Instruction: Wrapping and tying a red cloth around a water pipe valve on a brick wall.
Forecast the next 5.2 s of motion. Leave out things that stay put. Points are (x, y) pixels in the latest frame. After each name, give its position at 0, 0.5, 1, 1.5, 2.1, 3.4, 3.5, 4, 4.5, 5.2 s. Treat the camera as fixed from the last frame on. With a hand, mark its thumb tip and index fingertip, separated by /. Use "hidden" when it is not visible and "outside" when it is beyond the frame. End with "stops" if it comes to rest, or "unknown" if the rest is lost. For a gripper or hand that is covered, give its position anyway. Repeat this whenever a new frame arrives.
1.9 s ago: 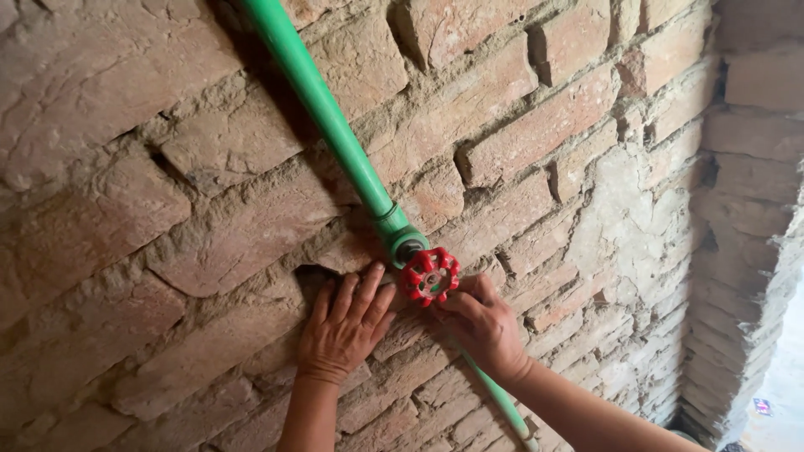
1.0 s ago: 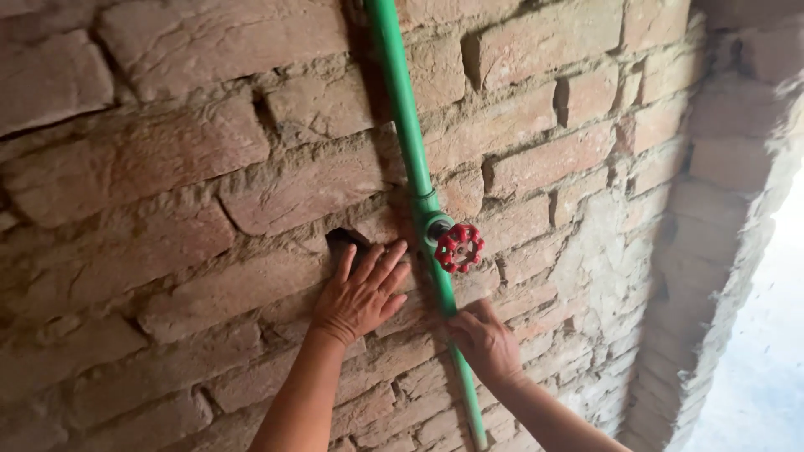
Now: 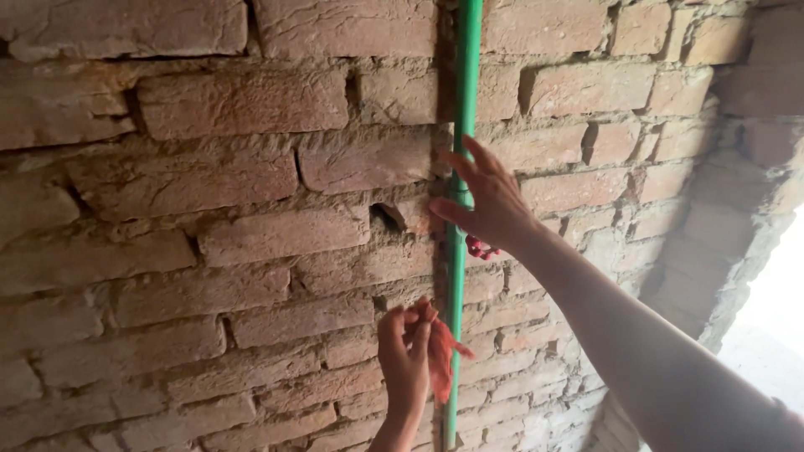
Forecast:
red cloth: (440, 352) (448, 280) (451, 295) (448, 301) (448, 259) (451, 314) (451, 320) (449, 338) (451, 350) (456, 318)
left hand: (426, 322)/(416, 320) (456, 284)/(441, 259) (453, 300)/(442, 279) (451, 304)/(440, 282) (458, 277)/(453, 248) (456, 336)/(457, 313) (456, 343)/(457, 318) (452, 359)/(458, 336) (453, 372)/(464, 346) (457, 338)/(464, 312)
right hand: (434, 206)/(442, 152) (437, 214)/(435, 190) (444, 197)/(439, 185) (445, 196)/(440, 186) (445, 194)/(441, 186) (445, 197)/(439, 189) (444, 197)/(439, 189) (445, 196)/(439, 189) (447, 198)/(442, 192) (449, 199)/(444, 192)

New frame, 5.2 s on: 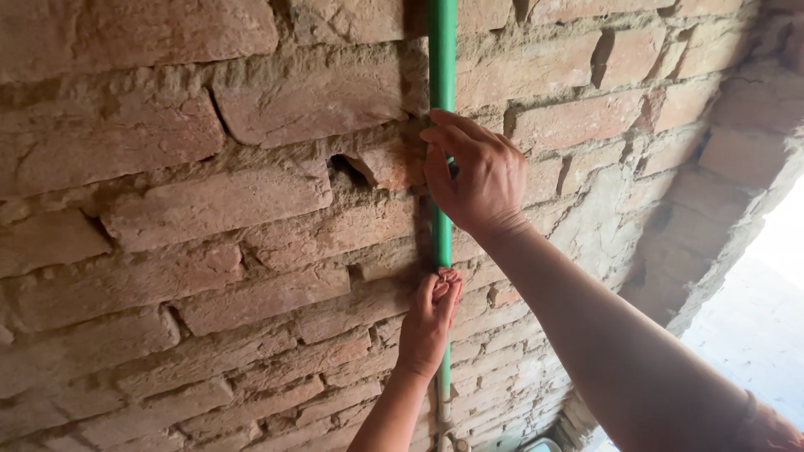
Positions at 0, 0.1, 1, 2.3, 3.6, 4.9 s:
red cloth: (446, 282) (445, 290) (442, 325) (426, 387) (431, 306) (432, 307)
left hand: (447, 304)/(455, 276) (446, 312)/(454, 287) (440, 340)/(447, 321) (424, 382)/(420, 373) (439, 305)/(405, 295) (436, 311)/(401, 298)
right hand: (437, 144)/(430, 134) (436, 144)/(427, 133) (424, 153)/(416, 142) (403, 156)/(397, 147) (405, 147)/(399, 141) (407, 146)/(402, 145)

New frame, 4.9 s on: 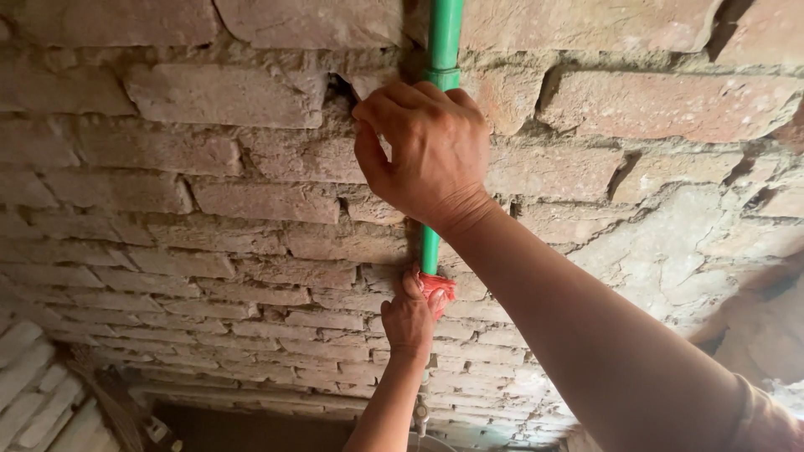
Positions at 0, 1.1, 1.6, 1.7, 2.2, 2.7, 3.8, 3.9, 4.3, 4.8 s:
red cloth: (436, 288) (438, 273) (435, 286) (438, 281) (437, 284) (441, 267) (434, 273) (427, 278) (434, 277) (400, 284)
left hand: (441, 294)/(408, 266) (441, 269)/(409, 259) (431, 281)/(411, 278) (438, 275)/(413, 271) (431, 276)/(417, 279) (439, 255)/(426, 272) (435, 265)/(429, 272) (428, 272)/(415, 274) (440, 261)/(432, 287) (410, 273)/(405, 280)
right hand: (366, 121)/(368, 118) (375, 123)/(377, 122) (377, 126)/(377, 122) (377, 129)/(382, 128) (379, 128)/(384, 130) (379, 128)/(383, 130) (374, 132)/(374, 128) (375, 133)/(375, 129) (357, 137)/(357, 133) (330, 137)/(332, 128)

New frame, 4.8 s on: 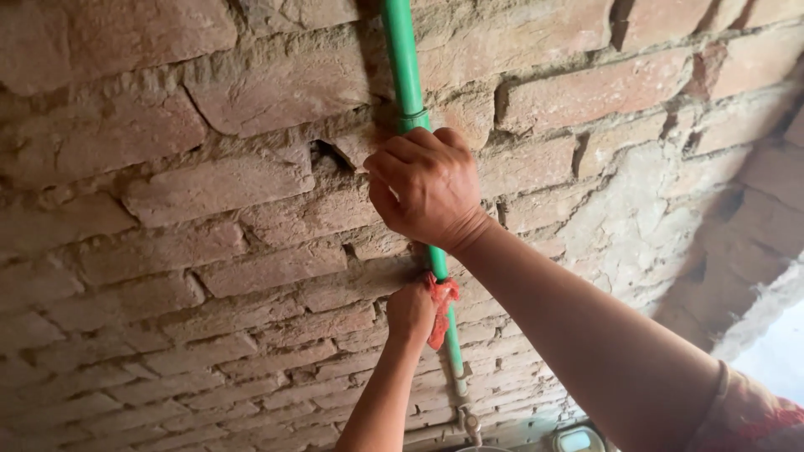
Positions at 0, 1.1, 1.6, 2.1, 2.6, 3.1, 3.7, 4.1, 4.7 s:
red cloth: (441, 301) (433, 333) (459, 327) (459, 340) (468, 320) (467, 319) (465, 389) (454, 353) (457, 319)
left hand: (448, 288)/(442, 296) (436, 329)/(414, 320) (450, 313)/(425, 320) (458, 335)/(436, 345) (456, 298)/(441, 325) (460, 300)/(441, 325) (456, 370)/(445, 379) (444, 337)/(424, 338) (453, 303)/(438, 305)
right hand: (374, 179)/(374, 169) (376, 170)/(365, 166) (390, 194)/(380, 182) (395, 188)/(391, 176) (395, 189)/(387, 175) (398, 188)/(389, 173) (394, 192)/(389, 181) (395, 188)/(390, 176) (399, 185)/(396, 174)

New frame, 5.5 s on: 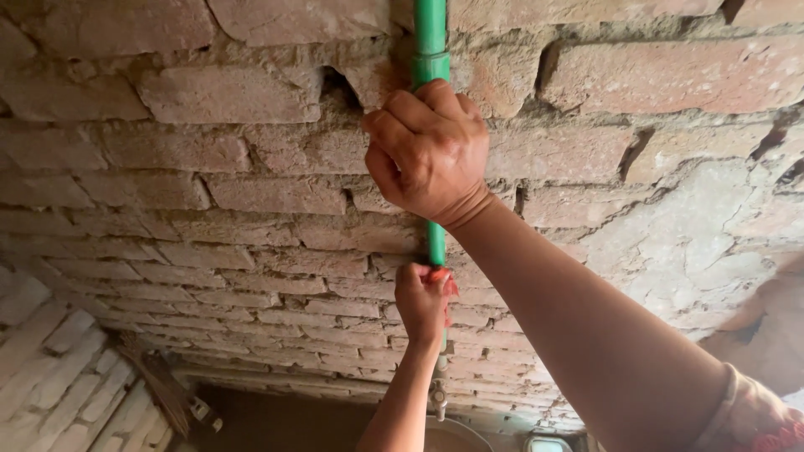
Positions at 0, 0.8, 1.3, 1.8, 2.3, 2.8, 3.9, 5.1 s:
red cloth: (443, 285) (444, 286) (440, 306) (438, 300) (433, 294) (440, 276) stops
left hand: (446, 269)/(437, 277) (443, 272)/(429, 277) (442, 287)/(430, 292) (439, 281)/(428, 286) (435, 281)/(427, 289) (442, 263)/(431, 263) (445, 279)/(432, 272) (451, 278)/(441, 272)
right hand: (375, 137)/(369, 120) (377, 139)/(368, 122) (374, 146)/(368, 128) (373, 149)/(362, 131) (371, 152)/(360, 129) (388, 143)/(374, 122) (395, 128)/(387, 115) (398, 129)/(392, 116)

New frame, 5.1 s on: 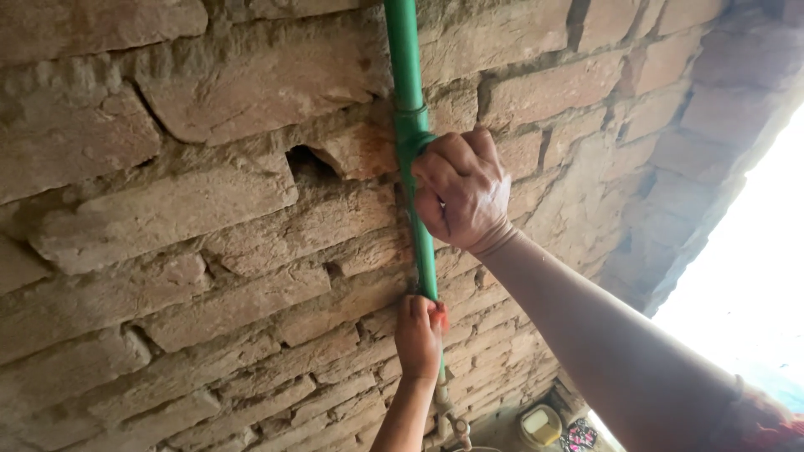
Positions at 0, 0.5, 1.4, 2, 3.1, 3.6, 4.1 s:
red cloth: (438, 316) (440, 280) (441, 266) (445, 291) (442, 255) (440, 260) (445, 270)
left hand: (443, 309)/(433, 308) (444, 277)/(434, 277) (441, 256)/(430, 259) (442, 288)/(440, 286) (433, 226)/(424, 229) (438, 250)/(428, 250) (448, 262)/(438, 263)
right hand: (423, 181)/(417, 171) (427, 178)/(422, 169) (429, 181)/(423, 167) (429, 187)/(423, 173) (427, 194)/(423, 175) (431, 194)/(427, 177) (435, 194)/(429, 178)

